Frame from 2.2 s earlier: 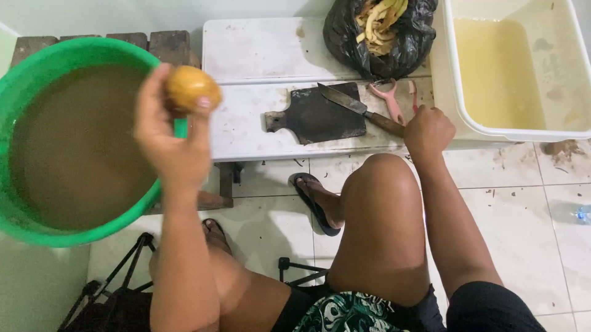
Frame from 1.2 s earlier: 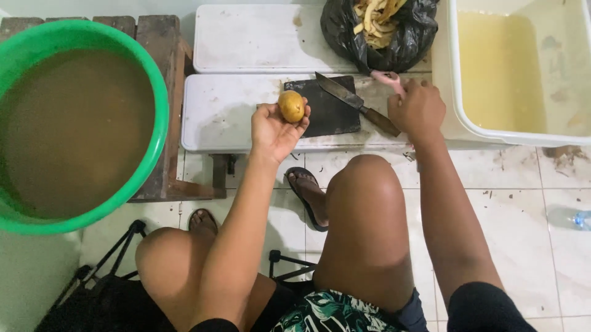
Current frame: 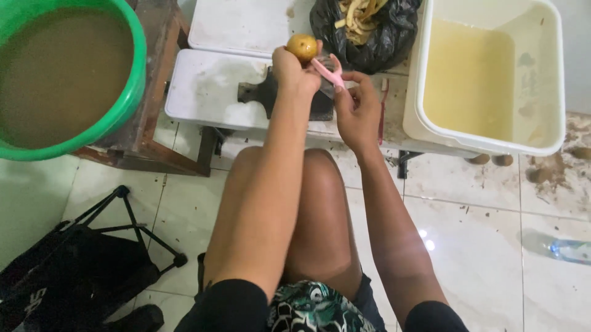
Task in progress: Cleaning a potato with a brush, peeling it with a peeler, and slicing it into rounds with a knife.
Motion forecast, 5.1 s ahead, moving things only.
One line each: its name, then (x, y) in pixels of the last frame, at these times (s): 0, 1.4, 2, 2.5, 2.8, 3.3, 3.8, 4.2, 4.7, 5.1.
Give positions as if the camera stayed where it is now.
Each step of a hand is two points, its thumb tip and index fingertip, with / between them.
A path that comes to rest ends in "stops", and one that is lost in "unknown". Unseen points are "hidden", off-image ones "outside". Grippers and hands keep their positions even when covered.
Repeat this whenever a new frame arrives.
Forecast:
yellow potato: (302, 48) (296, 65) (280, 67) (283, 66) (284, 68) (283, 68) (283, 61) (282, 59) (286, 57) (288, 54)
pink Y-shaped peeler: (335, 78) (301, 78) (290, 81) (294, 80) (294, 81) (289, 76) (289, 74) (289, 75) (289, 73) (293, 70)
left hand: (289, 48)/(297, 44) (285, 48)/(298, 58) (267, 54)/(281, 62) (275, 56)/(290, 60) (275, 59)/(285, 65) (277, 66)/(284, 64) (258, 44)/(286, 53) (267, 46)/(280, 58) (270, 44)/(301, 55) (271, 45)/(286, 53)
right hand: (340, 89)/(341, 80) (299, 89)/(301, 81) (290, 89)/(288, 80) (293, 90)/(292, 78) (294, 90)/(292, 78) (290, 84)/(287, 81) (288, 83)/(287, 81) (288, 83)/(287, 80) (288, 83)/(287, 76) (290, 78)/(291, 69)

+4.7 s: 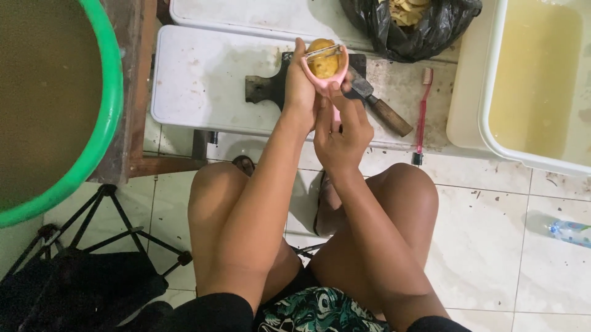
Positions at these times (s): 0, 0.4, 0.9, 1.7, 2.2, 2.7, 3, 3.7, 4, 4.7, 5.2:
yellow potato: (322, 58) (327, 55) (321, 55) (323, 59) (316, 58) (315, 68) (298, 68) (300, 54) (303, 55) (307, 56) (309, 59)
pink Y-shaped peeler: (328, 83) (335, 80) (331, 84) (330, 85) (326, 86) (330, 76) (330, 89) (324, 89) (325, 89) (325, 95) (324, 95)
left hand: (301, 37)/(345, 57) (304, 41)/(322, 51) (290, 39)/(327, 43) (300, 42)/(323, 60) (293, 42)/(303, 60) (301, 50)/(295, 67) (281, 40)/(301, 62) (278, 32)/(309, 46) (281, 36)/(314, 49) (301, 48)/(325, 54) (306, 50)/(325, 53)
right hand: (330, 102)/(330, 95) (335, 98)/(338, 87) (330, 100)/(332, 91) (331, 100)/(332, 90) (325, 103)/(327, 94) (335, 93)/(333, 86) (342, 93)/(337, 99) (329, 108)/(329, 97) (328, 108)/(327, 101) (328, 112)/(329, 117) (328, 109)/(329, 110)

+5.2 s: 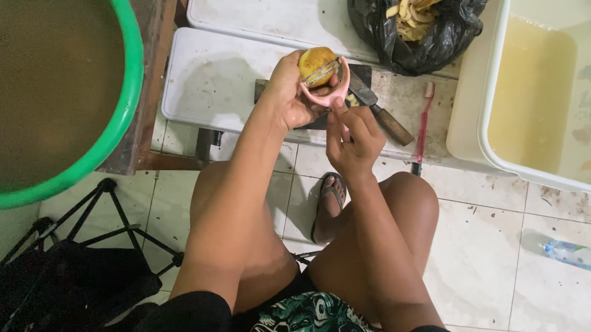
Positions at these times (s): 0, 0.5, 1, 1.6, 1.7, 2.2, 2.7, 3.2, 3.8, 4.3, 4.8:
yellow potato: (318, 66) (321, 70) (320, 62) (326, 68) (328, 66) (329, 62) (320, 64) (328, 63) (329, 74) (308, 76) (311, 70)
pink Y-shaped peeler: (331, 100) (333, 98) (337, 95) (338, 94) (338, 94) (343, 91) (334, 87) (337, 86) (336, 80) (345, 85) (327, 102)
left hand: (316, 57)/(334, 61) (318, 62)/(338, 71) (296, 44)/(323, 57) (301, 47)/(333, 66) (300, 48)/(332, 63) (300, 50)/(330, 54) (294, 56)/(296, 44) (304, 48)/(312, 67) (314, 54)/(319, 69) (284, 46)/(316, 70) (300, 55)/(322, 65)
right hand: (335, 113)/(336, 114) (336, 111)/(336, 111) (339, 109)/(339, 118) (339, 108)/(339, 102) (341, 110)/(338, 108) (343, 107)/(342, 103) (333, 101)/(333, 100) (336, 100)/(339, 90) (342, 94)/(339, 90) (352, 96)/(347, 91) (331, 117)/(331, 108)

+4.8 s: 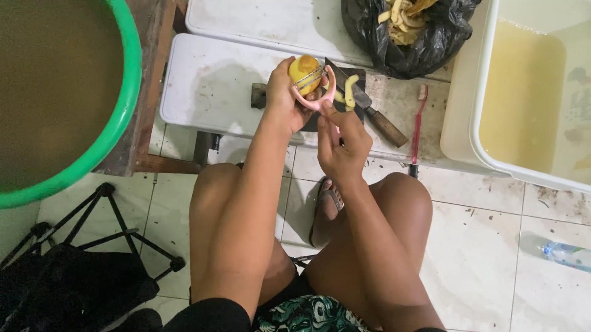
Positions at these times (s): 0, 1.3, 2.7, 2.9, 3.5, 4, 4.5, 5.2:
yellow potato: (306, 74) (318, 71) (305, 73) (303, 70) (315, 77) (319, 74) stops
pink Y-shaped peeler: (320, 103) (330, 98) (326, 101) (323, 104) (324, 99) (329, 98) (332, 92) (335, 95)
left hand: (295, 59)/(316, 68) (295, 50)/(319, 65) (284, 57)/(310, 65) (291, 59)/(313, 67) (304, 70)/(316, 76) (301, 62)/(308, 73) (302, 61)/(307, 53) (300, 55)/(306, 73)
right hand: (325, 117)/(324, 108) (333, 113)/(330, 107) (329, 116)/(329, 107) (328, 118)/(327, 109) (327, 113)/(326, 102) (331, 112)/(329, 104) (335, 107)/(335, 93) (336, 108)/(336, 97)

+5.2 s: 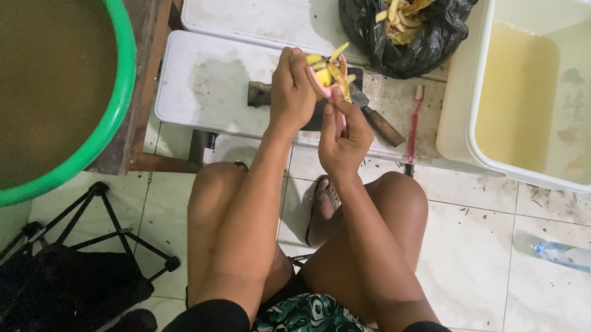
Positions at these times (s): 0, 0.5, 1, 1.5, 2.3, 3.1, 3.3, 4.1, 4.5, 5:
yellow potato: (319, 73) (311, 75) (303, 72) (301, 68) (309, 72) (310, 69) (308, 67) (312, 68) (316, 72) (314, 82)
pink Y-shaped peeler: (332, 93) (339, 87) (331, 96) (318, 100) (323, 94) (325, 93) (324, 94) (322, 92) (327, 89) (341, 86)
left hand: (298, 52)/(303, 71) (291, 48)/(313, 63) (292, 53)/(311, 65) (288, 49)/(319, 53) (295, 63)/(302, 58) (290, 41)/(318, 53) (288, 44)/(316, 54) (292, 37)/(307, 70) (300, 48)/(309, 69) (297, 54)/(312, 70)
right hand: (334, 107)/(333, 95) (346, 95)/(338, 89) (335, 112)/(338, 97) (321, 114)/(319, 107) (323, 108)/(321, 101) (325, 109)/(325, 99) (327, 110)/(325, 104) (325, 109)/(323, 100) (327, 103)/(326, 91) (350, 95)/(344, 84)

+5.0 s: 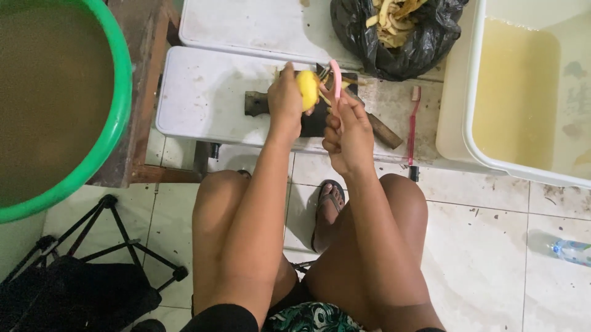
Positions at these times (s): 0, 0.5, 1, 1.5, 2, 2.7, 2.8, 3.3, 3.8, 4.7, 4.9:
yellow potato: (307, 89) (301, 83) (292, 73) (297, 74) (291, 79) (295, 76) (295, 73) (299, 69) (304, 74) (301, 68) (306, 74)
pink Y-shaped peeler: (333, 92) (328, 94) (312, 108) (316, 103) (315, 102) (333, 98) (332, 100) (317, 106) (315, 109) (316, 107) (318, 105)
left hand: (289, 64)/(304, 78) (290, 61)/(307, 74) (273, 60)/(305, 67) (292, 64)/(304, 66) (282, 61)/(293, 74) (284, 54)/(295, 64) (281, 49)/(297, 60) (277, 49)/(307, 52) (293, 51)/(320, 60) (288, 49)/(316, 57) (294, 54)/(322, 64)
right hand: (342, 100)/(337, 90) (337, 109)/(331, 101) (316, 123)/(314, 113) (317, 118)/(317, 107) (315, 117)/(314, 107) (334, 116)/(335, 100) (333, 117)/(334, 104) (321, 122)/(322, 108) (317, 122)/(315, 113) (319, 123)/(316, 118) (320, 122)/(318, 109)

